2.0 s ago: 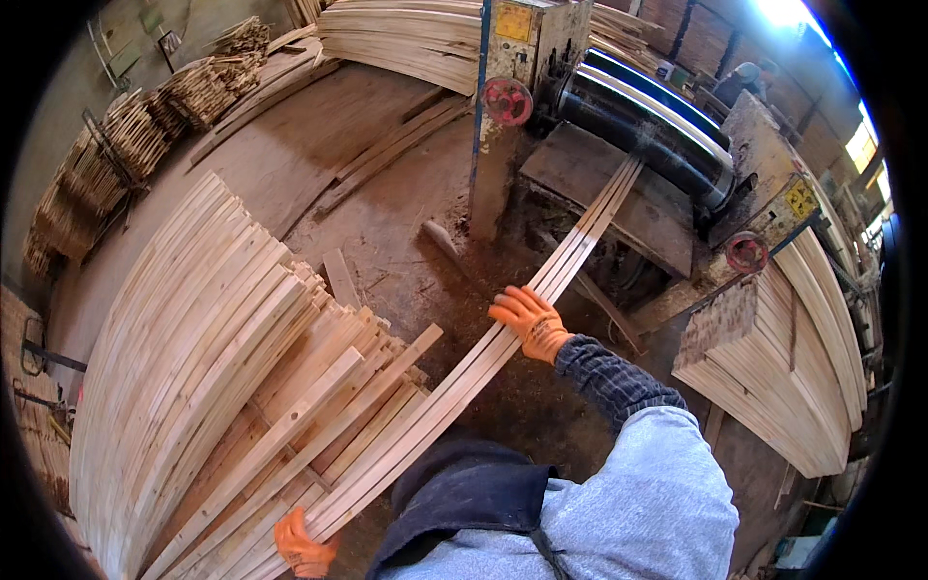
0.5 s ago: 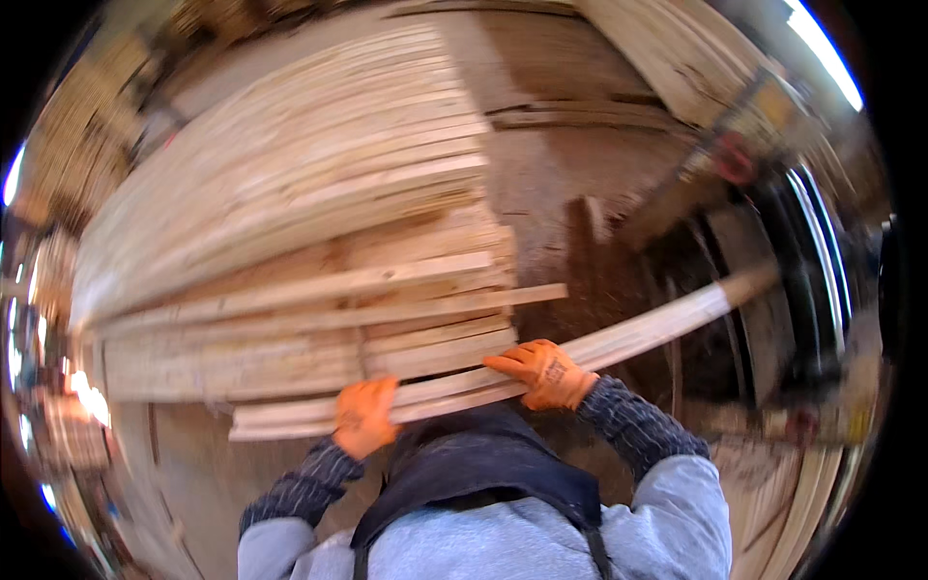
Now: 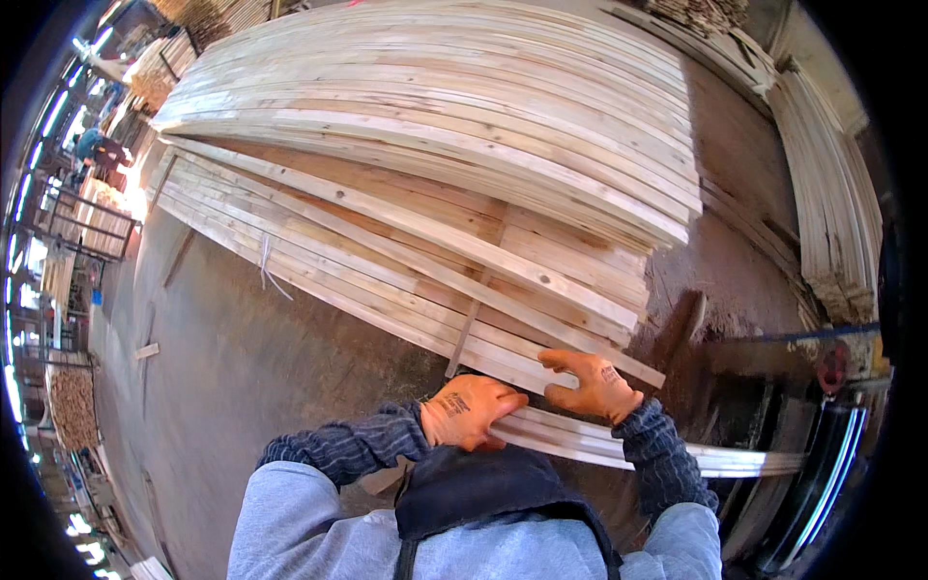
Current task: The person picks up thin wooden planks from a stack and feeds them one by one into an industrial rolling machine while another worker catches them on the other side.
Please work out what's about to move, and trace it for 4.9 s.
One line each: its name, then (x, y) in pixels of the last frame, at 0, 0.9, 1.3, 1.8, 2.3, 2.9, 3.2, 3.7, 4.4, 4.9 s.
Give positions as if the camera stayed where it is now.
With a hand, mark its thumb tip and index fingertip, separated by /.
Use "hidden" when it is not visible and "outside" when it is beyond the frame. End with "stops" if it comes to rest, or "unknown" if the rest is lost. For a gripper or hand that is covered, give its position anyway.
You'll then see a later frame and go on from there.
bundle of thin wooden planks: (406, 222) (368, 255) (360, 305) (352, 294) (466, 388) (566, 390) (573, 404) (581, 409) (614, 417) (646, 430)
left hand: (499, 442)/(521, 399) (389, 242)/(385, 240) (433, 318)/(440, 313) (363, 296)/(373, 259) (356, 315)/(366, 293) (517, 411)/(545, 372) (498, 416)/(526, 381) (466, 403)/(474, 364) (395, 358)/(404, 342) (471, 376)/(479, 365)
right hand: (549, 392)/(545, 357) (530, 331)/(530, 290) (414, 294)/(410, 288) (505, 387)/(515, 365) (601, 465)/(613, 425) (630, 453)/(645, 410) (647, 459)/(655, 422) (637, 456)/(650, 421) (637, 458)/(642, 431) (700, 460)/(704, 442)

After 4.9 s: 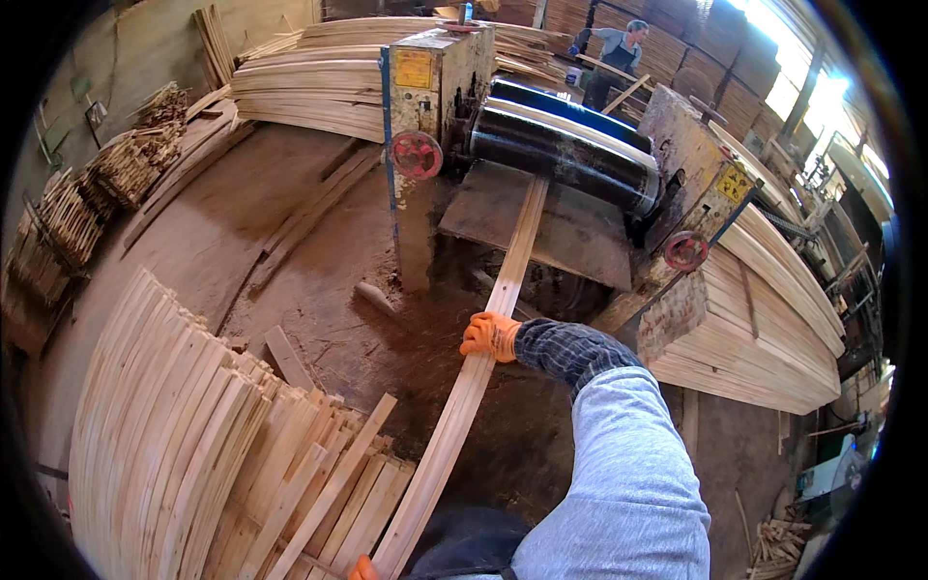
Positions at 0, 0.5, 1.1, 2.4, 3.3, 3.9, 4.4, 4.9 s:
bundle of thin wooden planks: (476, 370) (489, 296) (521, 253) (500, 295) (482, 327) (468, 262) (443, 242) hidden
bundle of thin wooden planks: hidden hidden hidden hidden hidden hidden (196, 541) (188, 508)
left hand: (372, 570)/(363, 561) (383, 536)/(368, 532) (375, 522)/(366, 527) (430, 491)/(396, 490) (459, 444)/(421, 431) (433, 496)/(408, 502) (375, 566)/(358, 571) (222, 495)/(183, 469)
right hand: (485, 350)/(462, 349) (499, 345)/(468, 347) (481, 347)/(466, 346) (488, 342)/(449, 330) (466, 415)/(420, 418) (442, 357)/(412, 337) (355, 437)/(340, 417) (317, 440)/(316, 432)

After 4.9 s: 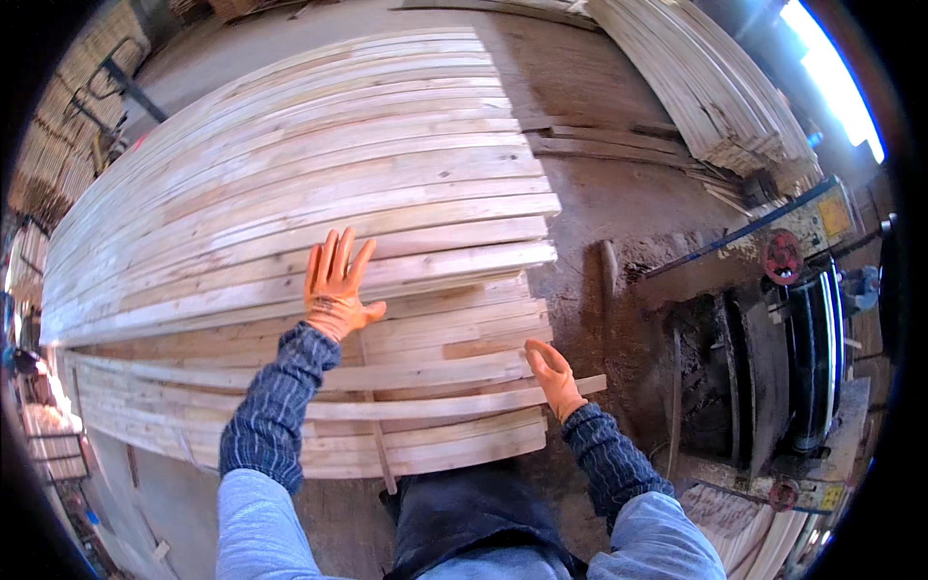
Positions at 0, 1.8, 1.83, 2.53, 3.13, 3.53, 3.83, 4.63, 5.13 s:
bundle of thin wooden planks: (326, 287) (344, 330) (343, 334) (277, 335) (273, 352) (273, 351) (272, 361) (272, 395) (236, 391)
wide batch of wooden planks: (319, 232) (339, 254) (339, 255) (285, 260) (268, 262) (273, 261) (267, 254) stops
narrow stack of wooden planks: (322, 267) (333, 337) (335, 341) (283, 318) (282, 335) (285, 332) (288, 334) (283, 356) (256, 341)
left hand: (376, 305)/(368, 243) (391, 365)/(384, 297) (392, 366)/(385, 298) (391, 353)/(393, 275) (395, 368)/(396, 292) (398, 364)/(397, 286) (408, 385)/(393, 310) (393, 417)/(351, 378) (252, 369)/(250, 383)
right hand: (530, 355)/(527, 343) (558, 244)/(541, 246) (559, 246)/(542, 248) (558, 258)/(539, 260) (547, 269)/(527, 274) (551, 291)/(531, 296) (550, 301)/(529, 305) (580, 334)/(558, 340) (550, 374)/(562, 344)

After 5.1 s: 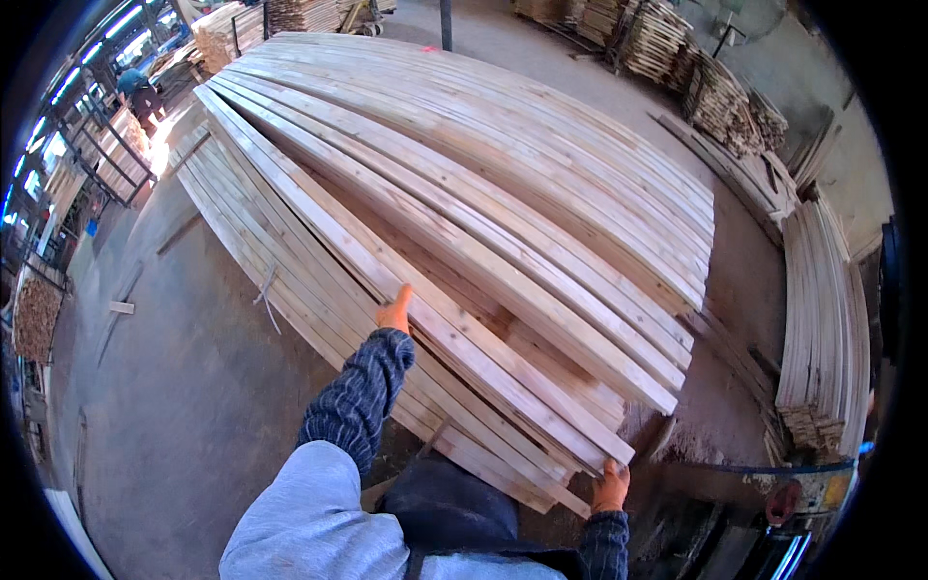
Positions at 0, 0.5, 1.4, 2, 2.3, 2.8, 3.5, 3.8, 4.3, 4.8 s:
bundle of thin wooden planks: (396, 294) (381, 291) (341, 317) (428, 423) (476, 483) (554, 545) (571, 555) (556, 538) (549, 540) (560, 545)
left hand: (412, 291)/(388, 296) (405, 296)/(404, 305) (416, 425)/(423, 418) (325, 335)/(351, 312) (339, 351)/(347, 332) (364, 394)/(369, 385) (385, 406)/(378, 397) (382, 377)/(377, 369) (385, 375)/(388, 373) (407, 376)/(409, 373)
right hand: (598, 468)/(618, 454) (606, 472)/(606, 469) (424, 426)/(427, 412) (523, 530)/(540, 487) (521, 537)/(540, 498) (561, 567)/(578, 535) (555, 565)/(571, 537) (543, 549)/(565, 521) (497, 524)/(511, 500) (505, 520)/(516, 499)

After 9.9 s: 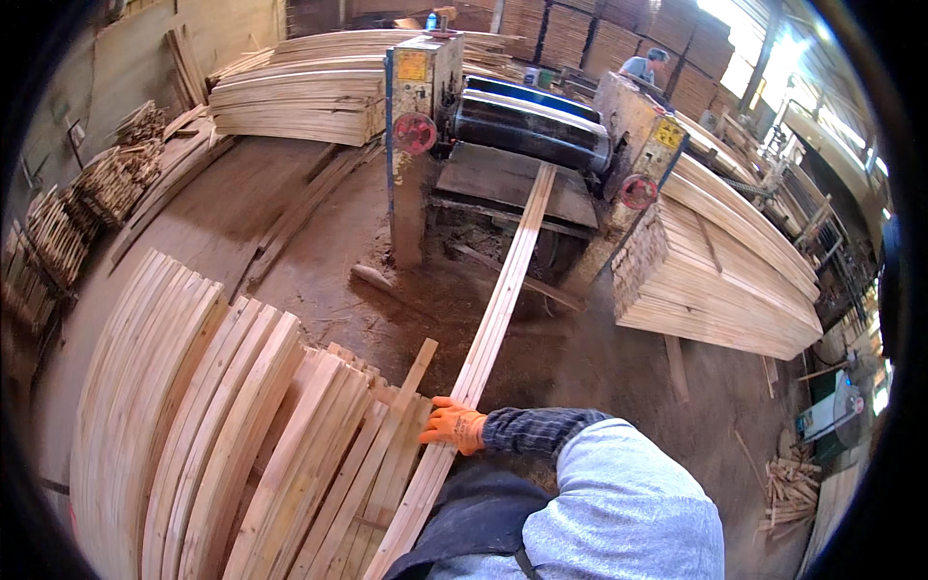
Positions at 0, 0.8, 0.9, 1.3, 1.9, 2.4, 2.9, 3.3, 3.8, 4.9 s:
bundle of thin wooden planks: (467, 391) (483, 324) (489, 326) (480, 317) (475, 320) (488, 320) (470, 402) (440, 475) (451, 444) (383, 355)
long thin wooden planks: (370, 464) (370, 464) (370, 464) (370, 464) (370, 464) (370, 464) (370, 464) (370, 464) (370, 464) outside
left hand: outside outside outside (351, 568)/(337, 562) (418, 465)/(399, 459) (402, 578)/(376, 570) (455, 516)/(418, 504) outside (453, 529)/(411, 514) outside
right hand: (461, 444)/(422, 440) (483, 362)/(446, 356) (490, 360)/(453, 353) (480, 339)/(448, 333) (451, 407)/(412, 409) (480, 339)/(453, 343) (472, 436)/(433, 454) (473, 387)/(433, 400) (472, 427)/(420, 452) (349, 527)/(321, 532)

